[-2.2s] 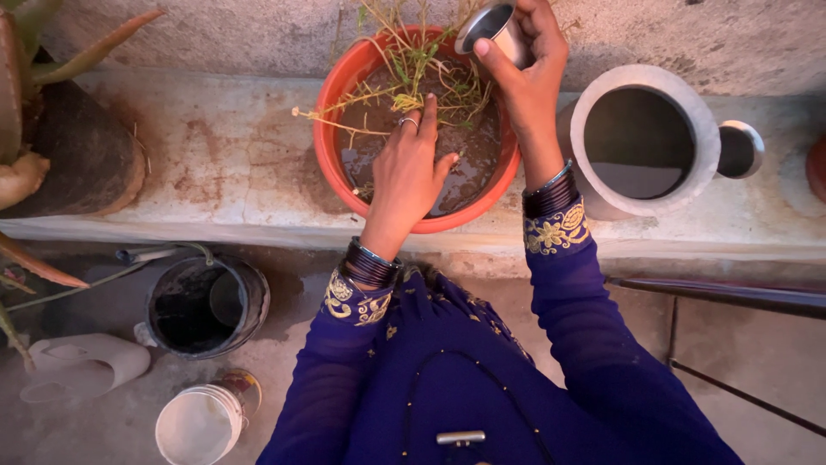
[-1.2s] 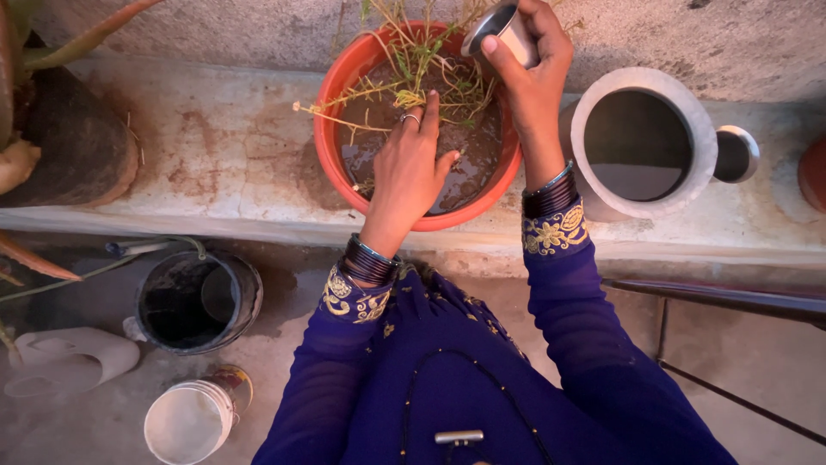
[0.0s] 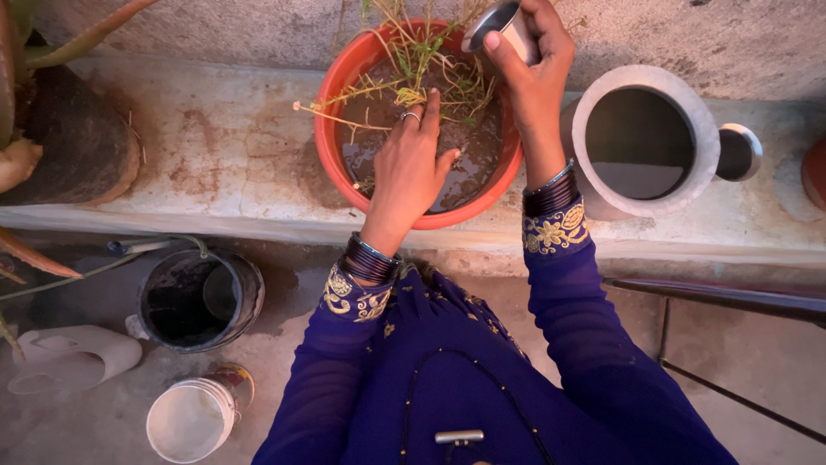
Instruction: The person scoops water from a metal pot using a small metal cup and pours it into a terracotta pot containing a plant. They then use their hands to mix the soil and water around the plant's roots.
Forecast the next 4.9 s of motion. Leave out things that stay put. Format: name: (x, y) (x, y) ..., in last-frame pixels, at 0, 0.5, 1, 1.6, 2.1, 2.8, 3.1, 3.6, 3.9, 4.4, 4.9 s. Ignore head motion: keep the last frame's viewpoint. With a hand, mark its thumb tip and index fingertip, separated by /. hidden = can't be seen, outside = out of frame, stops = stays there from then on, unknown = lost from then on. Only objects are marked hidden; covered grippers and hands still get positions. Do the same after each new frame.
small steel cup: (503, 32) (503, 31) (502, 32) (504, 32) (502, 35) (499, 44) (491, 51) (523, 75) (533, 101) (542, 109) (549, 155)
right hand: (492, 39)/(507, 8) (492, 38)/(507, 8) (493, 38)/(507, 10) (492, 40)/(507, 9) (482, 46)/(508, 8) (464, 57)/(500, 9) (458, 73)/(492, 12) (523, 96)/(543, 35) (524, 123)/(547, 61) (515, 143)/(530, 73) (539, 163)/(569, 157)

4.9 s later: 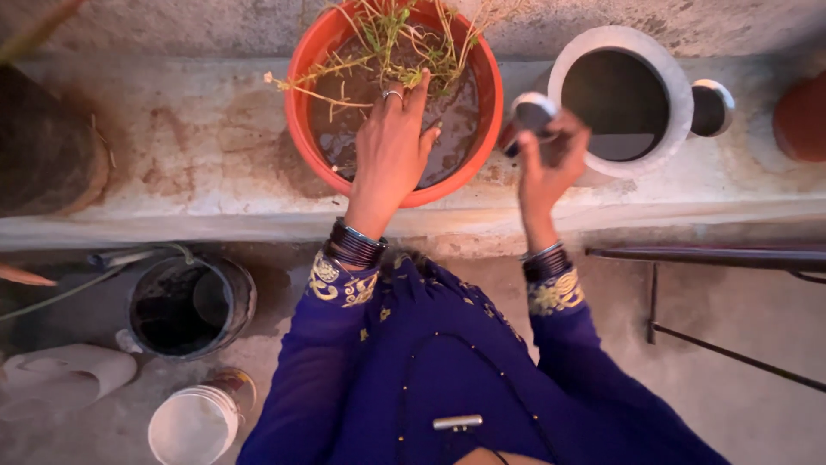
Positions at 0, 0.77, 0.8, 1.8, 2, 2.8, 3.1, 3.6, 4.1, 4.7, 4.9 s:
left hand: (435, 130)/(422, 68) (426, 124)/(426, 120) (425, 131)/(424, 131) (352, 70)/(367, 64) (357, 68)/(371, 63) (358, 75)/(370, 71) (351, 76)/(378, 68) (360, 74)/(383, 60) (361, 73)/(379, 60) stops
right hand: (523, 130)/(553, 122) (496, 152)/(508, 135) (502, 149)/(512, 133) (381, 157)/(341, 137) (385, 161)/(339, 141) (382, 164)/(369, 161) (381, 145)/(368, 137) (389, 163)/(360, 157) (396, 166)/(371, 162) (389, 155)/(365, 151) (381, 153)/(361, 151)

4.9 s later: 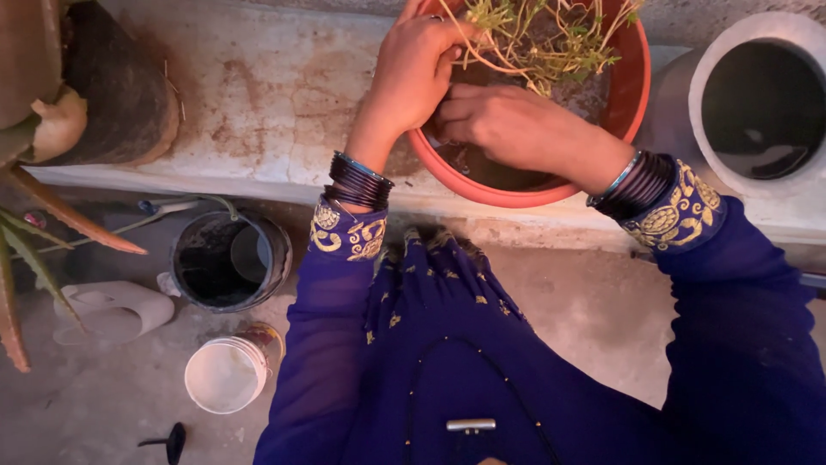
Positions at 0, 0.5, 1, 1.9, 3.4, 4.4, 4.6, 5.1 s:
left hand: (455, 48)/(472, 33) (458, 49)/(475, 34) (459, 51)/(482, 24) (477, 35)/(458, 48) (475, 31)/(461, 37) (473, 27)/(462, 37) (468, 28)/(458, 39) (469, 28)/(456, 43)
right hand: (466, 142)/(442, 137) (495, 118)/(470, 117) (487, 130)/(476, 104) (462, 134)/(445, 102) (448, 138)/(432, 104) (454, 134)/(431, 120) (457, 148)/(442, 134) (440, 146)/(422, 111)

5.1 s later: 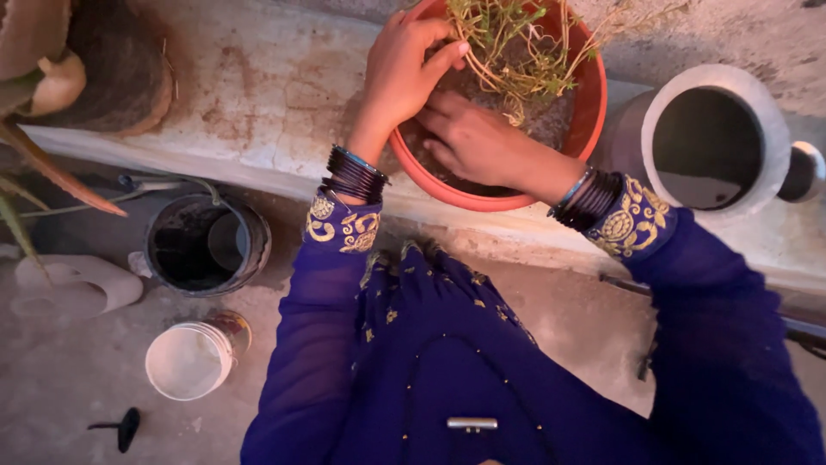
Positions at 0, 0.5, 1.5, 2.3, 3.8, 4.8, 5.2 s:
left hand: (464, 46)/(451, 58) (471, 48)/(458, 54) (465, 49)/(453, 57) (465, 43)/(459, 44) (459, 47)/(446, 48) (461, 46)/(451, 38) (463, 47)/(450, 40)
right hand: (427, 150)/(413, 116) (431, 148)/(415, 128) (436, 158)/(442, 152) (428, 150)/(423, 143) (445, 163)/(431, 158) (423, 170)/(410, 153) (423, 171)/(415, 162)

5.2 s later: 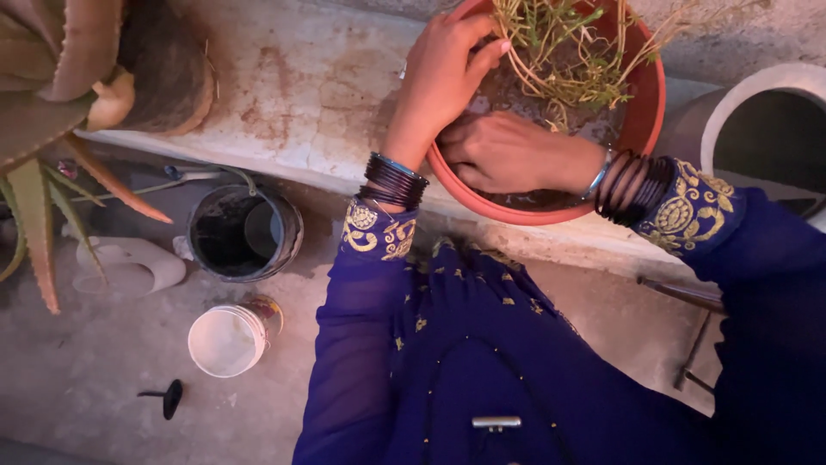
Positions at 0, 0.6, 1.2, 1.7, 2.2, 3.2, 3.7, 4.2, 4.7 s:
left hand: (506, 44)/(493, 36) (503, 42)/(491, 31) (502, 43)/(490, 35) (508, 40)/(495, 28) (511, 42)/(492, 43) (492, 161)/(491, 161) (468, 104)/(473, 97) (474, 92)/(477, 95) (475, 105)/(481, 101)
right hand: (461, 172)/(452, 163) (463, 175)/(469, 166) (498, 188)/(509, 173) (544, 177)/(520, 150) (526, 171)/(519, 152) (544, 125)/(534, 99) (545, 131)/(539, 108) (551, 126)/(544, 105) (554, 122)/(546, 105)

